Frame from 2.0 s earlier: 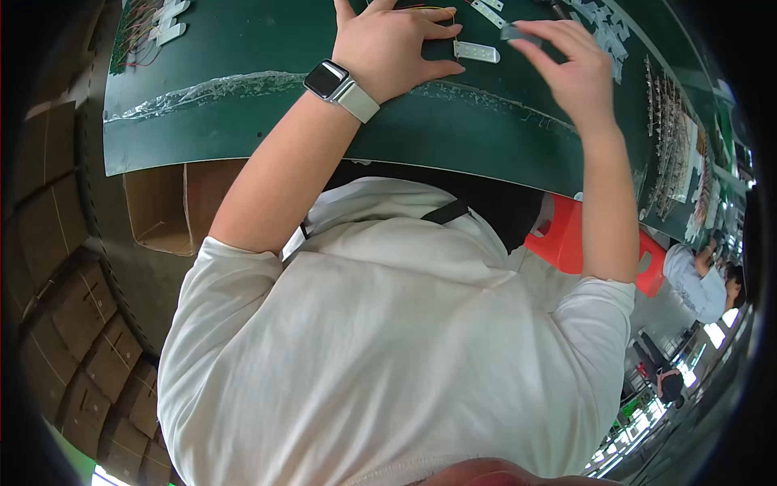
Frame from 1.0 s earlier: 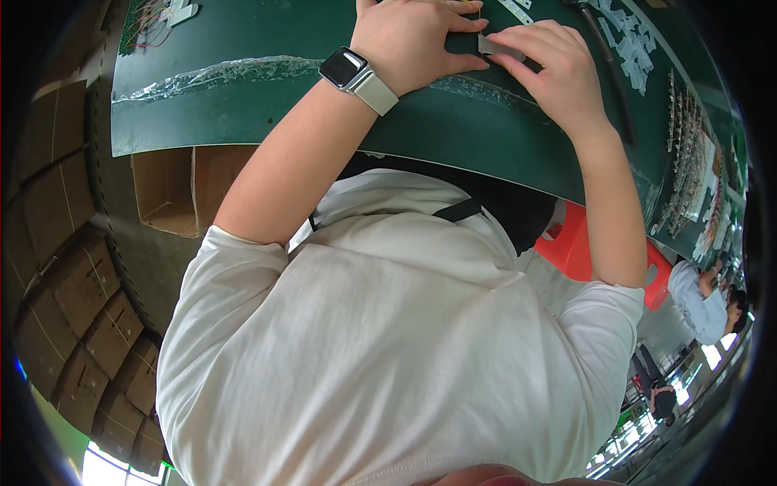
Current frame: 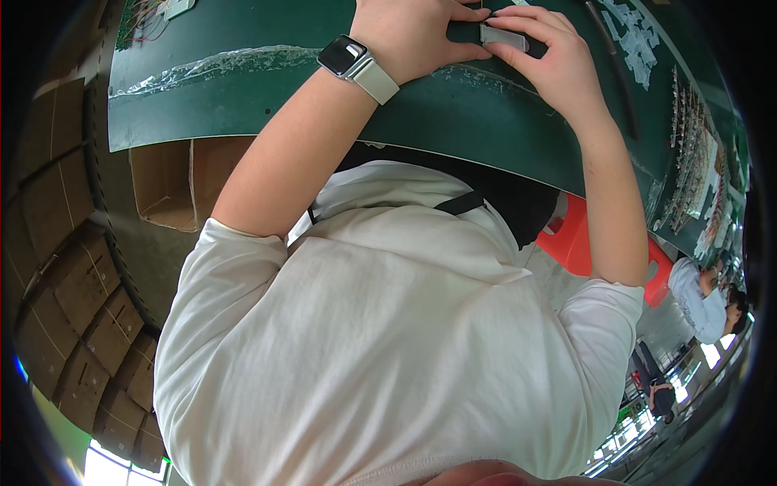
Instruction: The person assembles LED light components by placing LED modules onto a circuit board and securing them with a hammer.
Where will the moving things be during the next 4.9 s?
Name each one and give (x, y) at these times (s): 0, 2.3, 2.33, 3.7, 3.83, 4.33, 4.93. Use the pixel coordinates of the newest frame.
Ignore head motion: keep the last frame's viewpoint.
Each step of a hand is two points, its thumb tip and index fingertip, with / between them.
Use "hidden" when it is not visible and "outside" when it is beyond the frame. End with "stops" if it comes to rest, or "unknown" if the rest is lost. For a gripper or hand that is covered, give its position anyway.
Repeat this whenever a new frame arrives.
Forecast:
hammer with black handle: (617, 67) (572, 106) (562, 109) hidden hidden hidden (627, 106)
translucent plastic cover: (504, 39) (468, 32) stops
right hand: (499, 40)/(497, 18) (574, 161)/(575, 137) (574, 163)/(574, 139) (578, 29)/(582, 17) outside outside (535, 42)/(540, 18)

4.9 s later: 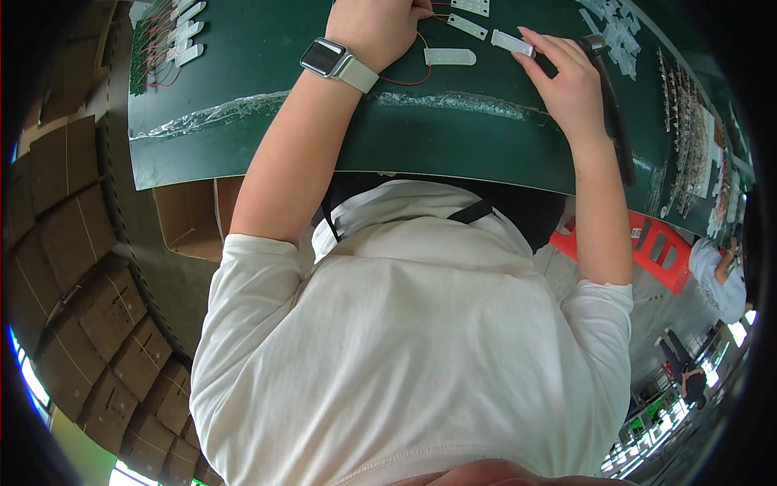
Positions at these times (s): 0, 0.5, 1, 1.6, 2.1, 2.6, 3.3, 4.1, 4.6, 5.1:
white plastic LED housing: (512, 44) (484, 38) (489, 39) (482, 38) (480, 34) (482, 33) (479, 33) (484, 34) (485, 34) (479, 45)
white wired LED module: (467, 27) (466, 24) (480, 33) (482, 33) (479, 32) (480, 33) (488, 38) (501, 35) (506, 34) (504, 40)
left hand: (422, 6)/(417, 6) (426, 15)/(422, 14) (440, 23)/(437, 23) outside (358, 33)/(350, 8) (354, 28)/(349, 17) (385, 20)/(379, 17) (408, 17)/(400, 21) (400, 20)/(401, 16) (395, 22)/(397, 14)
right hand: (521, 55)/(521, 31) (489, 48)/(480, 13) (494, 47)/(488, 28) (499, 51)/(483, 32) (500, 53)/(479, 31) (502, 50)/(481, 30) (496, 48)/(479, 25) (492, 40)/(492, 14) (485, 38)/(487, 6) (525, 9)/(477, 21)

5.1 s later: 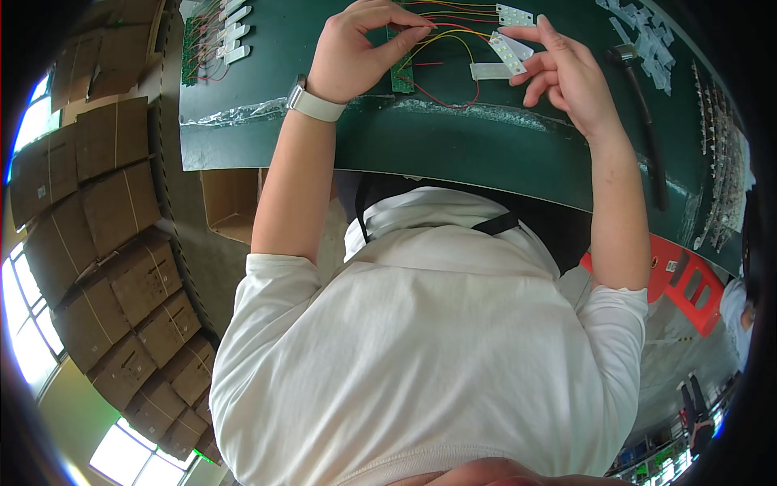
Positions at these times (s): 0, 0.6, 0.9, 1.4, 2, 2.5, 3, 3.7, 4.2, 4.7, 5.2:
white plastic LED housing: (507, 55) (514, 46) (511, 43) (512, 48) (513, 49) (510, 49) (508, 46) (510, 46) (507, 40) (503, 37) (500, 36)
white wired LED module: (514, 46) (518, 33) (518, 35) (514, 38) (514, 43) (510, 46) (507, 44) (509, 46) (506, 39) (502, 37) (499, 35)
left hand: (422, 32)/(423, 23) (424, 31)/(425, 23) (424, 34)/(427, 25) (432, 28)/(433, 20) (435, 37)/(432, 32) (458, 43)/(453, 38) (472, 42)/(464, 40) (484, 50)/(474, 48) (474, 38)/(468, 35) (479, 38)/(477, 20) (482, 38)/(486, 16)
right hand: (548, 16)/(507, 30) (547, 32)/(519, 34) (542, 32)/(526, 30) (535, 43)/(531, 31) (532, 55)/(524, 44) (530, 62)/(520, 50) (521, 62)/(516, 46) (529, 64)/(523, 52) (529, 59)/(512, 41) (529, 52)/(513, 38) (528, 52)/(513, 38)

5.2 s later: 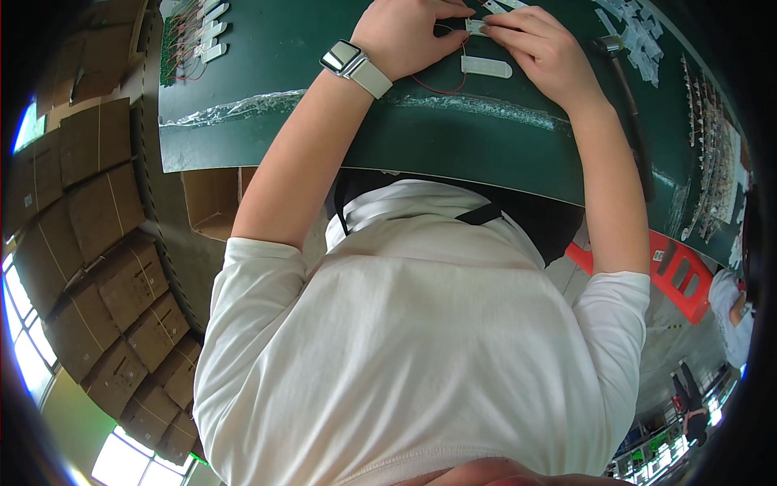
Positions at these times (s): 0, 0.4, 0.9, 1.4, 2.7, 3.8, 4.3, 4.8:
translucent plastic cover: hidden hidden hidden hidden (603, 3) (548, 42) (542, 59) (552, 47)
left hand: (461, 30)/(465, 8) (467, 35)/(467, 9) (462, 36)/(458, 7) (471, 42)/(462, 9) stops
right hand: (508, 44)/(493, 30) (507, 43)/(493, 29) (498, 36)/(491, 25) (501, 34)/(493, 23) (611, 33)/(608, 10) (563, 46)/(563, 36) (550, 76)/(543, 61) (554, 56)/(547, 32)

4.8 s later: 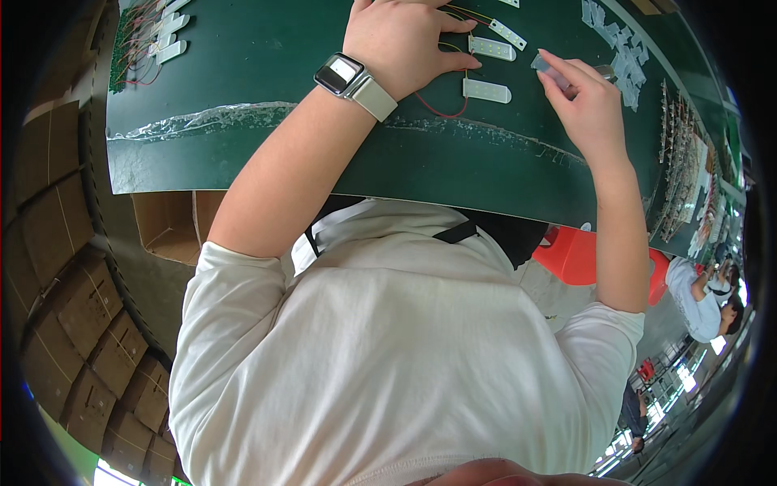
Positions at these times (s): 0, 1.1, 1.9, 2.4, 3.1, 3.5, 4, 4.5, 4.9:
hammer with black handle: (606, 75) (606, 75) (606, 75) (590, 121) (554, 113) (604, 139) hidden hidden hidden
translucent plastic cover: (550, 73) (490, 45) (491, 57) stops
white plastic LED housing: hidden hidden hidden hidden hidden hidden outside (535, 9) (539, 31)
left hand: (469, 58)/(469, 22) (472, 60)/(469, 21) (473, 58)/(471, 20) (467, 56)/(464, 18) (465, 56)/(463, 15) (473, 60)/(475, 22) (476, 76)/(484, 44) (469, 56)/(480, 35) (468, 18)/(465, 5)
right hand: (544, 77)/(541, 53) (493, 57)/(488, 34) (583, 87)/(609, 73) (593, 145)/(579, 137) (556, 133)/(559, 117) (603, 153)/(612, 144) outside (536, 13)/(542, 2) (543, 36)/(548, 19)

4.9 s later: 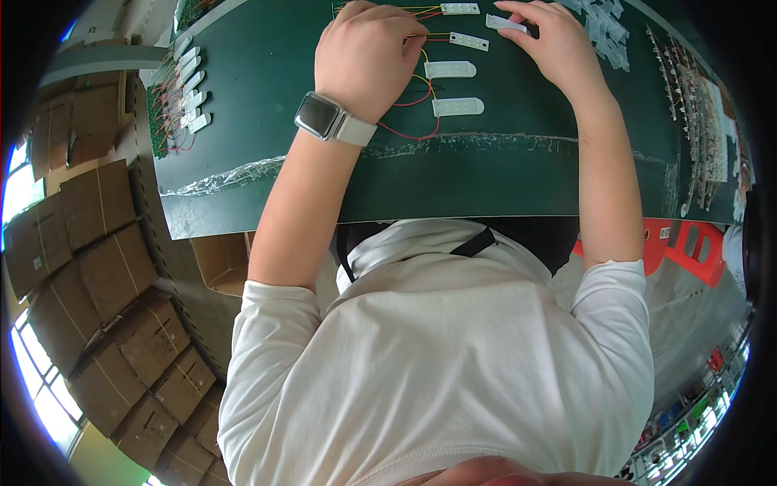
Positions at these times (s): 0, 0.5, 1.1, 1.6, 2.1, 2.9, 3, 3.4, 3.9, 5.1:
white plastic LED housing: (505, 24) (496, 31) (484, 35) (470, 35) (469, 35) (463, 41) (458, 40) (457, 43) (452, 42) (435, 37)
white wired LED module: (469, 41) (460, 28) (480, 32) (469, 33) (467, 35) (460, 40) (454, 40) (455, 43) (451, 42) (432, 36)
left hand: (426, 39)/(421, 27) (416, 35)/(402, 34) (439, 29)/(424, 26) (433, 34)/(417, 33) (364, 54)/(353, 19) (344, 63)/(339, 42) (363, 56)/(362, 39) (430, 44)/(417, 46) (431, 47)/(426, 35) (421, 41)/(415, 16)
right hand: (510, 28)/(509, 9) (498, 34)/(495, 12) (482, 39)/(472, 9) (485, 40)/(479, 31) (487, 44)/(478, 33) (482, 45)/(472, 33) (476, 47)/(468, 37) (479, 53)/(473, 43) (481, 55)/(467, 43) (456, 43)/(447, 36)

